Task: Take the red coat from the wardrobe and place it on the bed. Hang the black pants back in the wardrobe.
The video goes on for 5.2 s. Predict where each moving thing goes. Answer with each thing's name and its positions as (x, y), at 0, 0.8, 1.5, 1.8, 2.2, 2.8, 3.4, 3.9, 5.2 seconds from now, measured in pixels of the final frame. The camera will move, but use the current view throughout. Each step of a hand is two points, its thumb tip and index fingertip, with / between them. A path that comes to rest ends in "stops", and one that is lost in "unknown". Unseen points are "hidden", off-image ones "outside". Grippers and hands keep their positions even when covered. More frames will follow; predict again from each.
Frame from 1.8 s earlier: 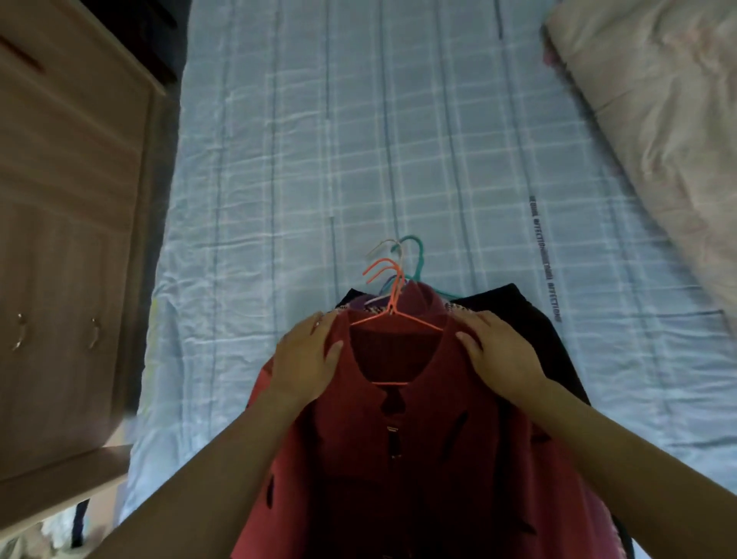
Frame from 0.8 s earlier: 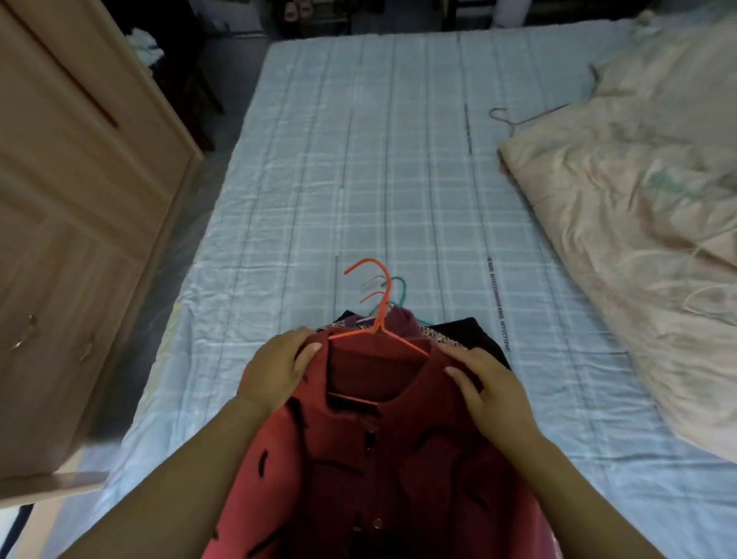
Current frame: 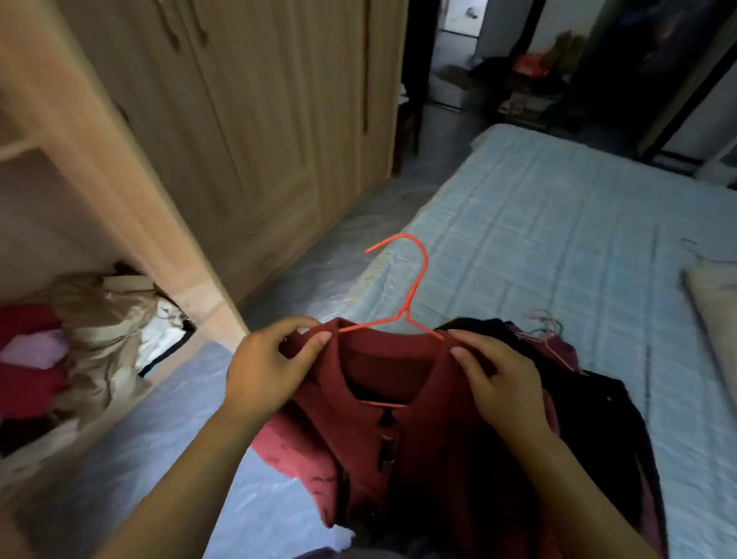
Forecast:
red coat with black marks on an orange hanger: (397, 444) outside outside outside outside outside outside outside outside
left hand: (329, 333)/(325, 331) outside outside outside unknown
right hand: (456, 349)/(449, 334) outside outside outside unknown

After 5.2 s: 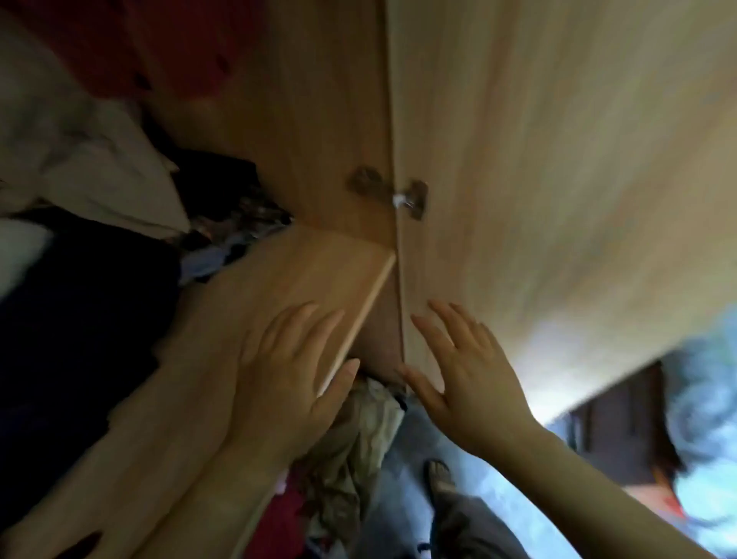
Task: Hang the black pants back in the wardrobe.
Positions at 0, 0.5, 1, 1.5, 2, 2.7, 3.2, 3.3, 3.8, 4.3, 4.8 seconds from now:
left hand: (357, 355)/(346, 304) outside unknown
right hand: (403, 355)/(416, 319) outside unknown

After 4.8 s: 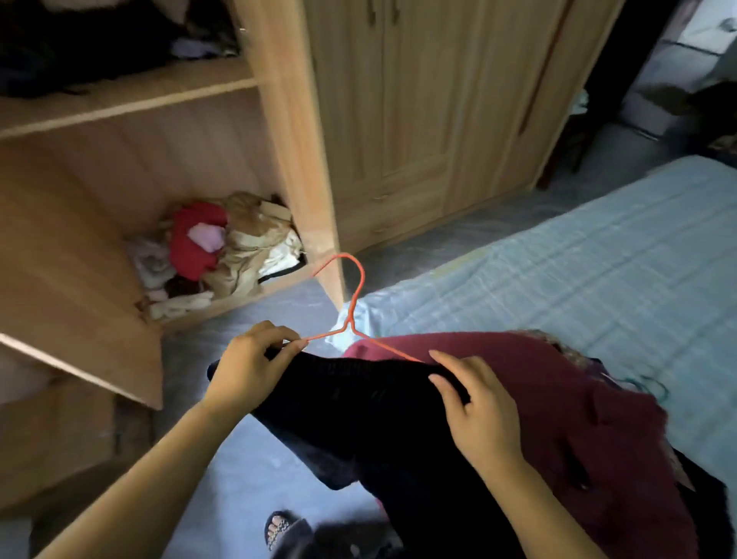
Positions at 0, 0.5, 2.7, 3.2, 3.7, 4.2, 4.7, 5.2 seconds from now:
black pants on an orange hanger: (380, 432) (147, 343) outside outside outside outside outside outside
left hand: (300, 346)/(301, 350) outside outside unknown
right hand: (435, 379)/(432, 354) (151, 265)/(150, 246) outside outside outside outside outside (61, 63)/(84, 51)

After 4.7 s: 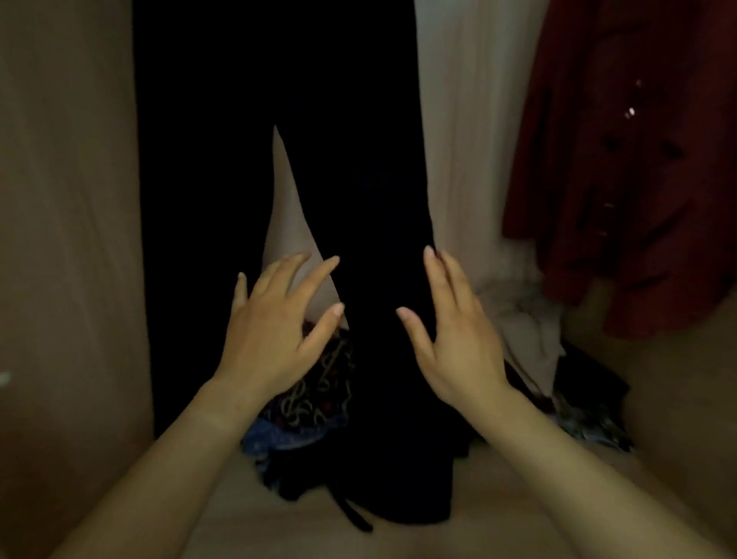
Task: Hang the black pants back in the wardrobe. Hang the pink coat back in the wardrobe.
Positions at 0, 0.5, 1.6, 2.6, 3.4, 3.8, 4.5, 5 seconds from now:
left hand: (334, 297)/(331, 255) outside unknown
right hand: (402, 303)/(429, 244) outside unknown

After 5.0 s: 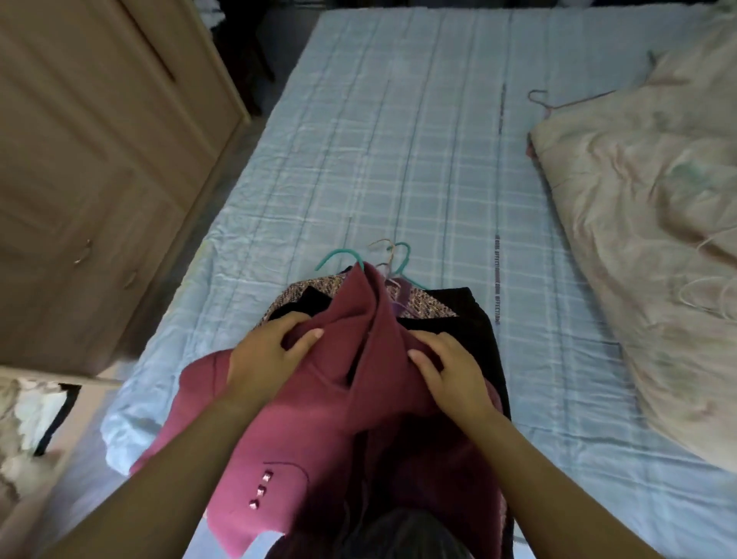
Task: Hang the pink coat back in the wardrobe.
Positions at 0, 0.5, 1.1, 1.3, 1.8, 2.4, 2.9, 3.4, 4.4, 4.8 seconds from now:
pink coat on a teal hanger: (351, 432) (267, 491) outside outside outside hidden hidden hidden hidden hidden
left hand: (323, 331)/(315, 318) (103, 484)/(99, 470) outside outside unknown
right hand: (410, 350)/(407, 332) (224, 454)/(217, 422) outside outside outside unknown

